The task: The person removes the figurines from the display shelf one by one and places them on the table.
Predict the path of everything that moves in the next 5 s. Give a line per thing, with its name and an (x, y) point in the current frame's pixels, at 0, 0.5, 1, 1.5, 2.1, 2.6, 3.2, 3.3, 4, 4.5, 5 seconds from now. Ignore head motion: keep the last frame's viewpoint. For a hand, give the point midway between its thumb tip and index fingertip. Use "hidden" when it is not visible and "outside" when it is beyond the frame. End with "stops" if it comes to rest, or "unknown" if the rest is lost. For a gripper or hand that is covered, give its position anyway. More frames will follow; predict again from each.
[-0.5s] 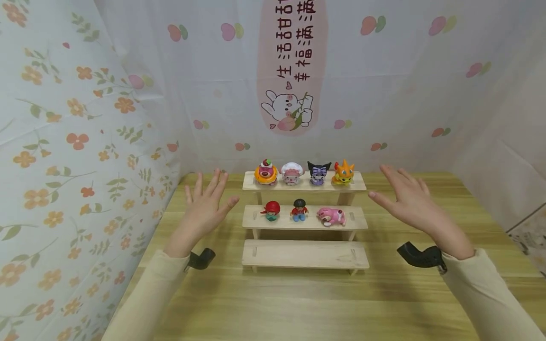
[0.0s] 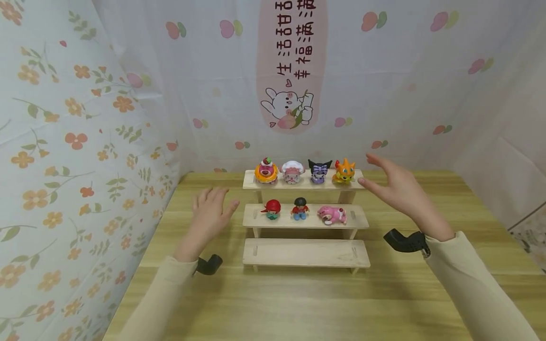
orange dragon figurine: (344, 172) (344, 172) (344, 172) (343, 172) (358, 184) (372, 223) (367, 280) (365, 287) (355, 298) (351, 285) (351, 285)
left hand: (236, 195) (241, 212) (248, 218) stops
right hand: (366, 168) (356, 168) (351, 170) (352, 170) (366, 186) (380, 226) (374, 285) (372, 295) (359, 303) (355, 289) (355, 289)

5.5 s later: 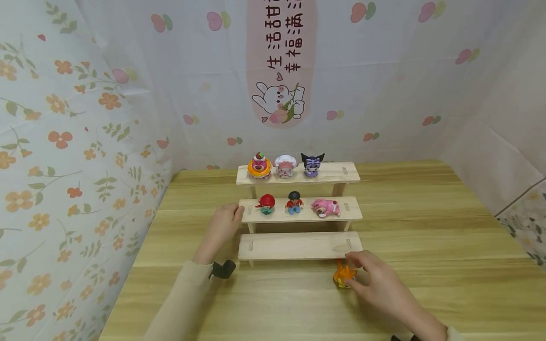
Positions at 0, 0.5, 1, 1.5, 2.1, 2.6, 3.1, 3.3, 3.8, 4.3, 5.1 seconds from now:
black and purple Kuromi figurine: (312, 165) (312, 165) (312, 165) (312, 165) (313, 165) (315, 165) (320, 180) (319, 188) (320, 210) (323, 249) (320, 275)
right hand: (349, 271) (349, 235) (336, 200) (329, 164) (325, 157) (330, 158) (335, 172) (336, 181) (337, 206) (339, 246) (334, 274)

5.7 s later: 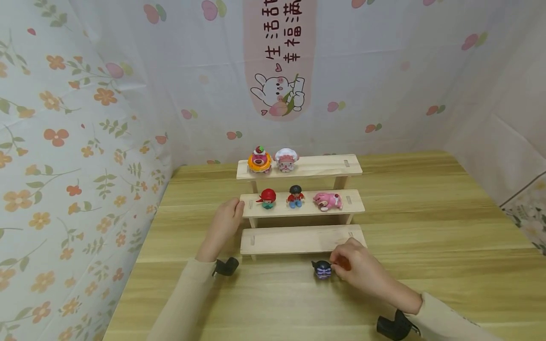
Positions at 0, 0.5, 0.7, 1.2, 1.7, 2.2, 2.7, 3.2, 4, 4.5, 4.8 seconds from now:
pink figurine with white bonnet: (286, 159) (286, 159) (286, 159) (286, 159) (286, 159) (286, 159) (285, 160) (285, 161) (292, 165) (299, 182) (299, 199)
right hand: (336, 267) (333, 258) (331, 256) (323, 227) (313, 196) (300, 168) (289, 159) (292, 158) (301, 163) (311, 181) (310, 201)

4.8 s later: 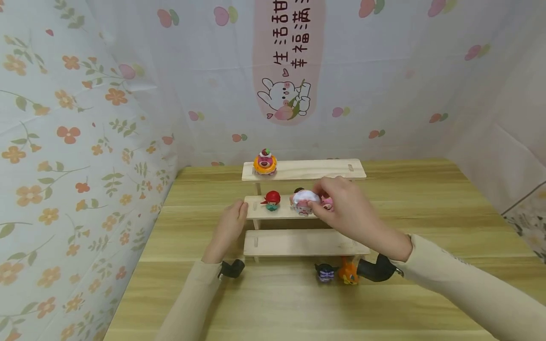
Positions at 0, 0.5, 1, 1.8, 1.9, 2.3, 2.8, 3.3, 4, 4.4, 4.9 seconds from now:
pink figurine with white bonnet: (305, 201) (301, 233) (295, 266) (294, 272) stops
right hand: (315, 203) (312, 237) (305, 268) (303, 277) (303, 277) (303, 277) (298, 261) (289, 232) (285, 182) (274, 157) (268, 154)

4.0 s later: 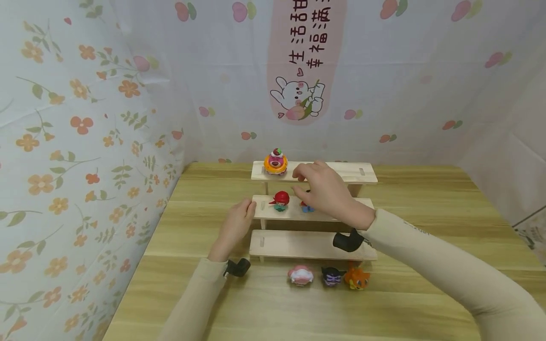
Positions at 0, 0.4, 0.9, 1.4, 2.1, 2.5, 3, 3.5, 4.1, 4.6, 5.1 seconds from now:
bear figurine in orange ring: (276, 162) (276, 162) (275, 163) (274, 164) (270, 206) (272, 225) (270, 262) (269, 279) stops
right hand: (297, 183) (287, 158) (280, 154) (279, 156) (276, 197) (277, 220) (274, 258) (272, 276) stops

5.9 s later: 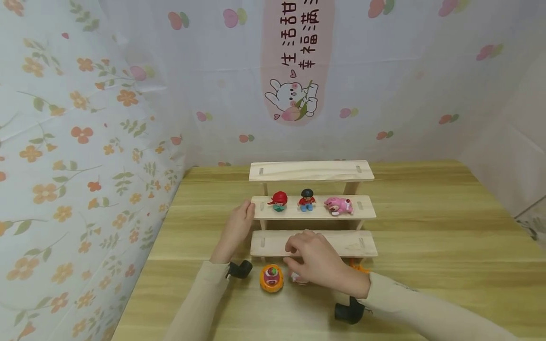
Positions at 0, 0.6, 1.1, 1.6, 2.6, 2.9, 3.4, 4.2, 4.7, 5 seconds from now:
pink lying bear figurine: (339, 206) (339, 206) (339, 206) (338, 206) (340, 221) (340, 241) (342, 280) (349, 302) stops
right hand: (289, 259) (319, 240) (352, 208) (352, 203) (353, 218) (354, 239) (357, 280) (360, 302) stops

